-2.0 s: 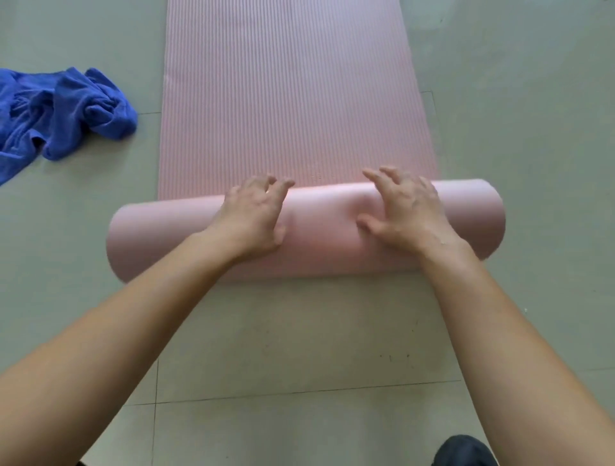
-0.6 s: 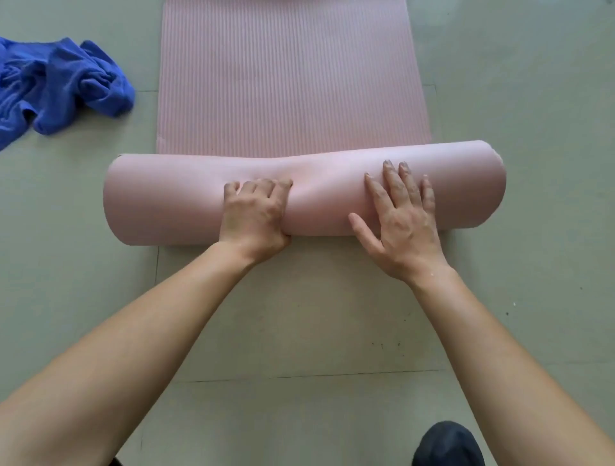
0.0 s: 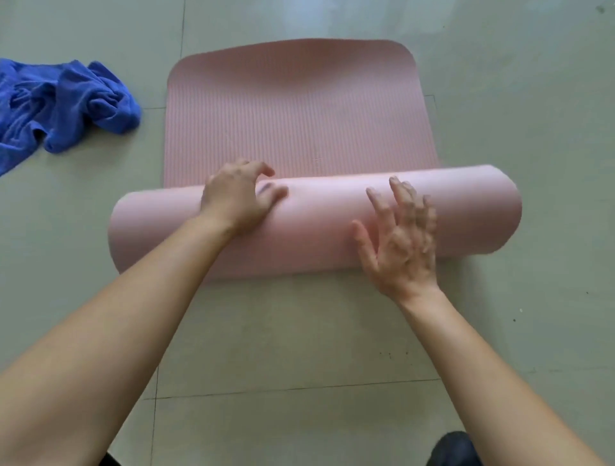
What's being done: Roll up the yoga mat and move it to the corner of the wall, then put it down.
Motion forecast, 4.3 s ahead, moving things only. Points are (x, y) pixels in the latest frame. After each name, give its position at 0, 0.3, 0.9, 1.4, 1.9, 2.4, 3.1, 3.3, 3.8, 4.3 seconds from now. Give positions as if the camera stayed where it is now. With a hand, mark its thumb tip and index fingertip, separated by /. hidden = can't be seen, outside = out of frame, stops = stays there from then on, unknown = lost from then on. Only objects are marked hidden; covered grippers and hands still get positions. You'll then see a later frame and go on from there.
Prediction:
pink yoga mat: (312, 211) (314, 182) (325, 211) (318, 158) (333, 196) (339, 203) hidden hidden hidden hidden
left hand: (280, 187)/(268, 173) (300, 197)/(279, 167) (312, 170)/(283, 192) (321, 186)/(283, 129) (314, 219)/(302, 170) (315, 173)/(303, 155) unknown
right hand: (359, 219)/(377, 188) (337, 198)/(360, 151) (348, 264)/(375, 195) (360, 170)/(377, 136) (435, 177)/(409, 194) (420, 174)/(402, 188) unknown

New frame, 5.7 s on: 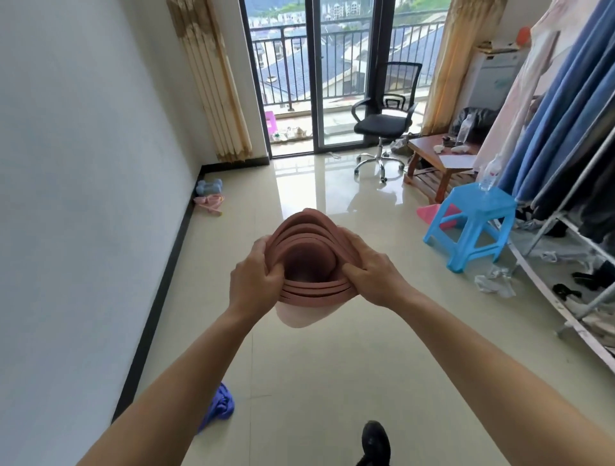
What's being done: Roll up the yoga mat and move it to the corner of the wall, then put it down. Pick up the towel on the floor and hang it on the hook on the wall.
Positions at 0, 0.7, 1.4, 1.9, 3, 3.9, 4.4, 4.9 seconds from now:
pink yoga mat: (308, 274) (283, 162) (257, 112) (221, 100) (202, 139) (199, 145) (204, 146) (204, 146)
left hand: (281, 256)/(277, 236) (270, 125)/(267, 115) (246, 80)/(245, 73) (213, 75)/(211, 72) (190, 106)/(187, 108) (184, 116)/(180, 117) (155, 60)/(147, 55) (186, 57)/(180, 51)
right hand: (347, 263)/(336, 223) (304, 123)/(294, 104) (266, 81)/(261, 68) (230, 75)/(223, 64) (201, 107)/(194, 103) (193, 109)/(192, 110) (163, 57)/(159, 51) (171, 58)/(161, 51)

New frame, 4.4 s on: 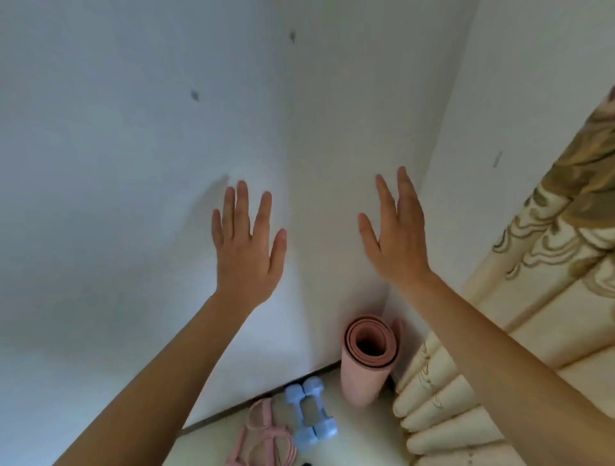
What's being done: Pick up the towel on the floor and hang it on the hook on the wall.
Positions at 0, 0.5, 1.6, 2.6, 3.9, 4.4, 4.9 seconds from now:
left hand: (279, 231)/(263, 198) outside unknown
right hand: (365, 213)/(383, 178) (73, 443)/(46, 371) unknown

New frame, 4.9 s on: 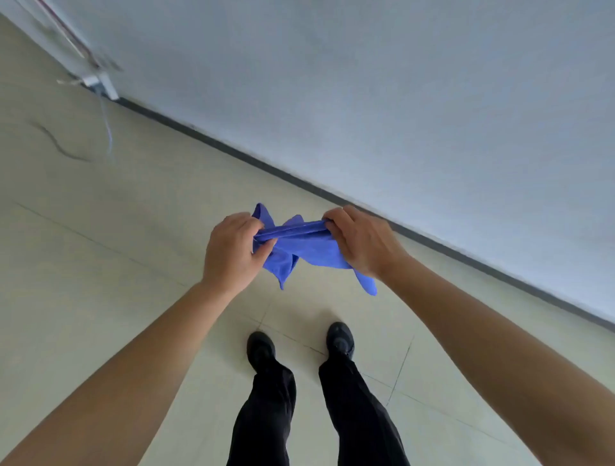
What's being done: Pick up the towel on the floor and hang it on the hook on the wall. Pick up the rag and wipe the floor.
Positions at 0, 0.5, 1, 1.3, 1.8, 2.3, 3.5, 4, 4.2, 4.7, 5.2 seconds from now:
blue towel: (307, 245) (358, 138) hidden hidden hidden hidden hidden hidden hidden hidden hidden

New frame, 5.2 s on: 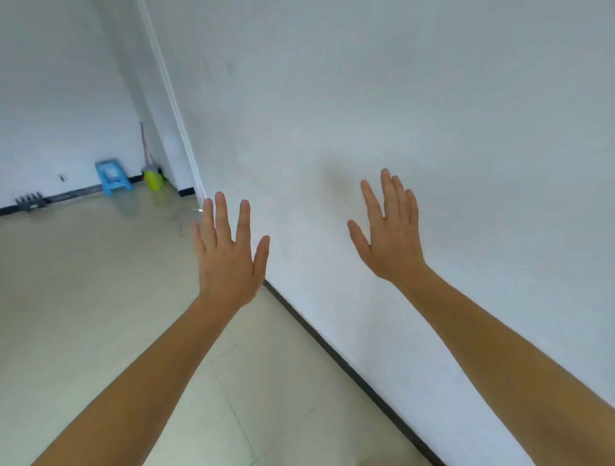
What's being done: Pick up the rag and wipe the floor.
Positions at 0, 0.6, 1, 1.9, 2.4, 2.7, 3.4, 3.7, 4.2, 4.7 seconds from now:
left hand: (261, 236)/(240, 205) (103, 208)/(84, 195) (77, 167)/(59, 156) (60, 139)/(51, 135) (43, 134)/(33, 129) (38, 126)/(29, 121) (48, 120)/(42, 116) (47, 121)/(42, 119) (63, 124)/(60, 121) (71, 123)/(71, 123)
right hand: (356, 220)/(369, 184) (167, 201)/(168, 183) (121, 164)/(122, 150) (91, 141)/(90, 131) (68, 133)/(68, 125) (63, 127)/(62, 120) (68, 121)/(67, 114) (65, 123)/(65, 117) (78, 123)/(82, 121) (88, 125)/(91, 123)

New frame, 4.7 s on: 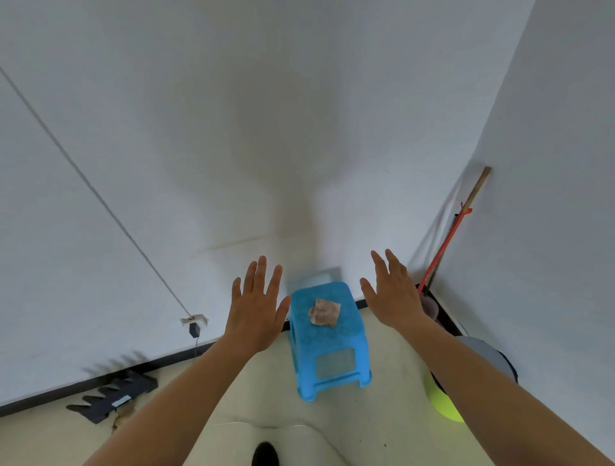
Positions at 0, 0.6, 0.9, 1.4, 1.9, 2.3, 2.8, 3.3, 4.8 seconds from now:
gray-brown rag: (325, 312) (325, 312) (324, 310) (406, 253) (517, 258) hidden hidden hidden hidden
left hand: (289, 293)/(276, 264) (300, 281)/(308, 268) (294, 321)/(306, 308) (351, 240)/(368, 222) (452, 213)/(493, 187) outside unknown
right hand: (365, 278)/(376, 251) (334, 295)/(346, 295) (327, 315)/(336, 321) (411, 258)/(419, 257) (537, 279)/(532, 280) unknown

